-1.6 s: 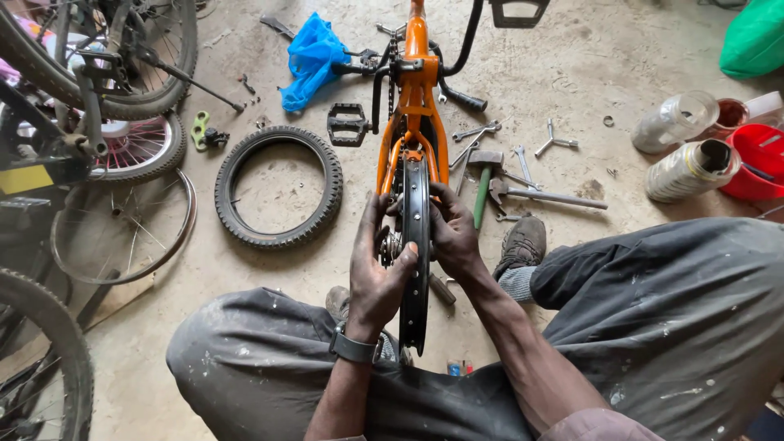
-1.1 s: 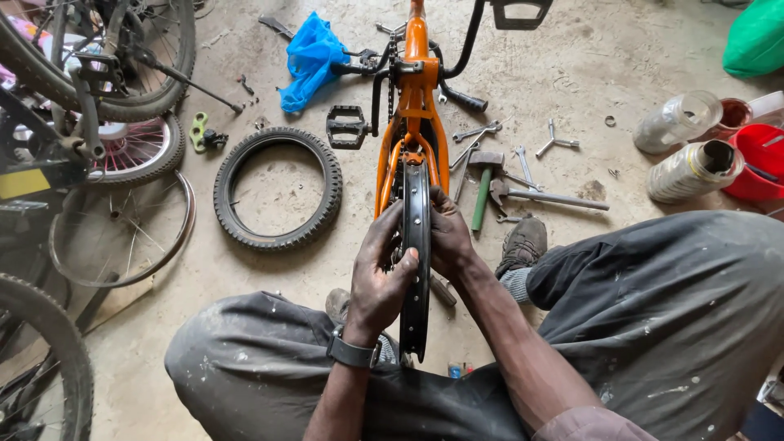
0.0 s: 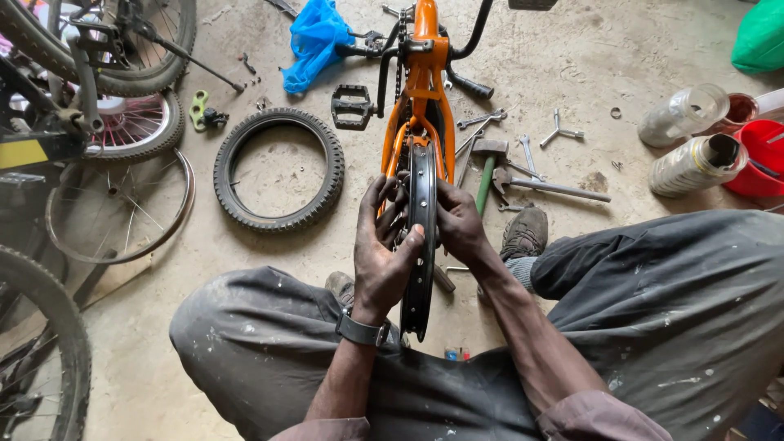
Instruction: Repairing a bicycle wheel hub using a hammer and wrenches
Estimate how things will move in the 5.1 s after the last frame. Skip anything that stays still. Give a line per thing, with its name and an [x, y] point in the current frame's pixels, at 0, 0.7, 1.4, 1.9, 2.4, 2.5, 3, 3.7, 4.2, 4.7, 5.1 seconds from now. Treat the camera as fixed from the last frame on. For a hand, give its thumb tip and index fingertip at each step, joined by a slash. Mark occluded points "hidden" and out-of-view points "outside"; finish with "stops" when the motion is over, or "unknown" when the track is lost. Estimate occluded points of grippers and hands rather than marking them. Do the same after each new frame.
small metal spoke key: hidden hidden hidden [424, 204] hidden hidden hidden hidden [442, 176] hidden hidden
left hand: [423, 232]/[384, 177] [422, 219]/[416, 208] [408, 215]/[404, 199] [418, 218]/[414, 202] [422, 223]/[417, 204] [421, 223]/[416, 203] [423, 222]/[416, 200] [424, 227]/[418, 200] [415, 242]/[413, 205] [416, 238]/[408, 200] [417, 236]/[409, 200]
right hand: [419, 193]/[410, 192] [435, 195]/[423, 192] [432, 214]/[424, 186] [423, 218]/[422, 188] [414, 220]/[416, 194] [412, 219]/[419, 195] [411, 213]/[427, 199] [424, 215]/[434, 212] [445, 180]/[441, 166] [435, 174]/[426, 160] [434, 185]/[426, 158]

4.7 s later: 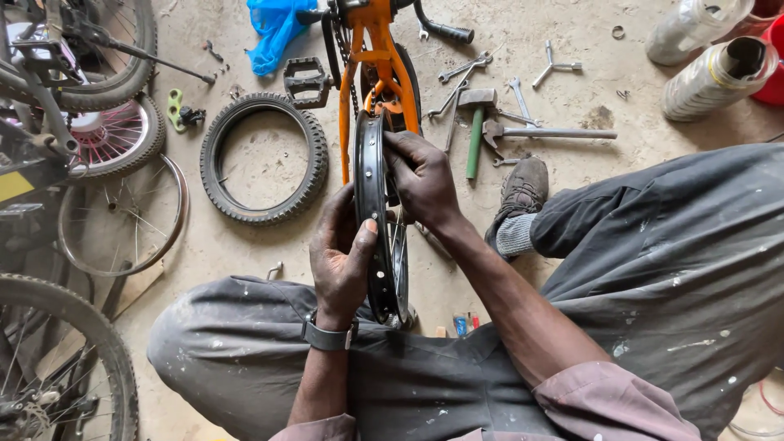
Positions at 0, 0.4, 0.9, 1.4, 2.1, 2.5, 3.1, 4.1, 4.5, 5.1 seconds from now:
left hand: [367, 222]/[355, 183] [368, 221]/[356, 181] [369, 220]/[357, 180] [373, 231]/[361, 188] [373, 237]/[363, 192] [374, 181]/[363, 149] [382, 240]/[385, 243] [358, 240]/[376, 252] [381, 278]/[383, 289] [364, 289]/[360, 250]
right hand: [384, 147]/[370, 133] [384, 159]/[372, 131] [376, 158]/[374, 132] [377, 155]/[391, 157] [441, 134]/[457, 148] [452, 127]/[469, 142] [457, 125]/[474, 141] stops

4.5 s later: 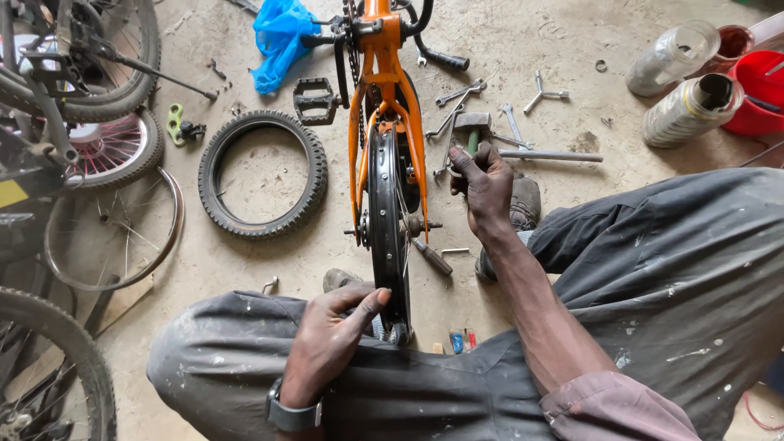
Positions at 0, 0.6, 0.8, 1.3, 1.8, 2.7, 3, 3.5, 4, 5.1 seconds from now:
black bicycle wheel without tire: [390, 230] [391, 230] [391, 232] [393, 234] [391, 235] [399, 235] [395, 234] [398, 219] [403, 231] [394, 206]
left hand: [385, 295]/[385, 306] [370, 306]/[364, 267] [364, 227]/[356, 200] [380, 206]/[387, 194] [390, 298]/[376, 269] [385, 203]/[390, 183] [385, 237]/[387, 211] [398, 271]/[408, 236] [408, 315]/[406, 290] [332, 160]/[338, 161]
right hand: [455, 153]/[472, 168] [457, 152]/[473, 169] [455, 150]/[470, 164] [451, 150]/[466, 165] [452, 156]/[464, 166] [456, 147]/[467, 162] [463, 141]/[476, 157] [453, 153]/[458, 160] [453, 150]/[459, 149] [468, 148]/[471, 157]

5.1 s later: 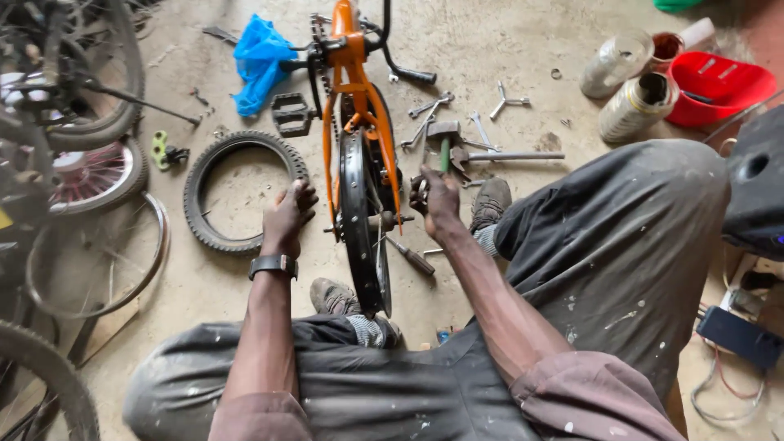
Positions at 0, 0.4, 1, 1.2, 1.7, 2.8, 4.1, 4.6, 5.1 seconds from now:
black bicycle wheel without tire: [364, 224] [362, 243] [358, 240] [358, 240] [376, 239] [367, 237] [361, 240] stops
left hand: [301, 184]/[308, 185] [330, 189]/[334, 189] [306, 166]/[308, 166] [297, 149]/[301, 143] [326, 160]/[334, 148] [327, 161]/[333, 150] [340, 161]/[341, 148] [335, 153]/[343, 150] [323, 137]/[333, 160]
right hand: [428, 167]/[432, 175] [412, 167]/[417, 167] [416, 170]/[409, 171] [414, 166]/[407, 168] [408, 167]/[402, 168] [406, 173]/[401, 173] [409, 173]/[401, 175] [409, 175]/[402, 176] [417, 172]/[409, 174]

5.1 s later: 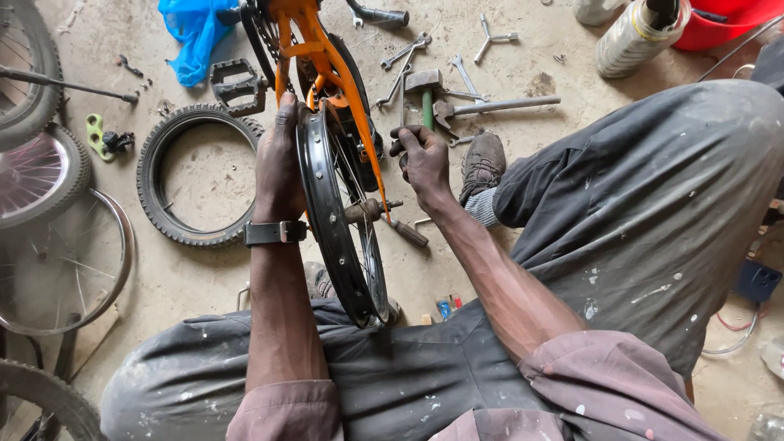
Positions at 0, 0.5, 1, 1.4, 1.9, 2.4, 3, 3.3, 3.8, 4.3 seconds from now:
left hand: [284, 102]/[301, 129] [285, 100]/[302, 117] [287, 99]/[302, 106] [288, 104]/[297, 105] [292, 107]/[310, 119] [280, 103]/[299, 125] [289, 117]/[306, 130] [284, 115]/[296, 121] [292, 165]/[291, 161] [304, 173]/[317, 182]

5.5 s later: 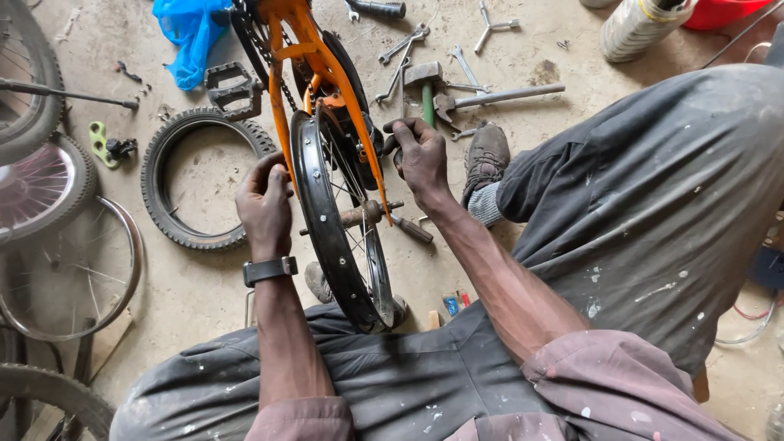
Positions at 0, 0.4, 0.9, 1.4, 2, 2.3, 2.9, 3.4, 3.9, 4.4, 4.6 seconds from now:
small metal spoke key: hidden hidden hidden [339, 205] [375, 214] [390, 217] [393, 215] [391, 216] hidden hidden hidden
left hand: [283, 170]/[282, 156] [310, 174]/[294, 156] [309, 172]/[310, 165] [337, 152]/[316, 140] [333, 148]/[321, 150] [326, 156]/[317, 150] [321, 158]/[319, 152] [318, 162]/[316, 151] [317, 163]/[315, 150] [311, 159]/[311, 149] [307, 161]/[308, 146]
right hand: [398, 126]/[388, 129] [390, 128]/[379, 131] [347, 183]/[335, 171] [343, 205]/[333, 192] [372, 180]/[375, 165] stops

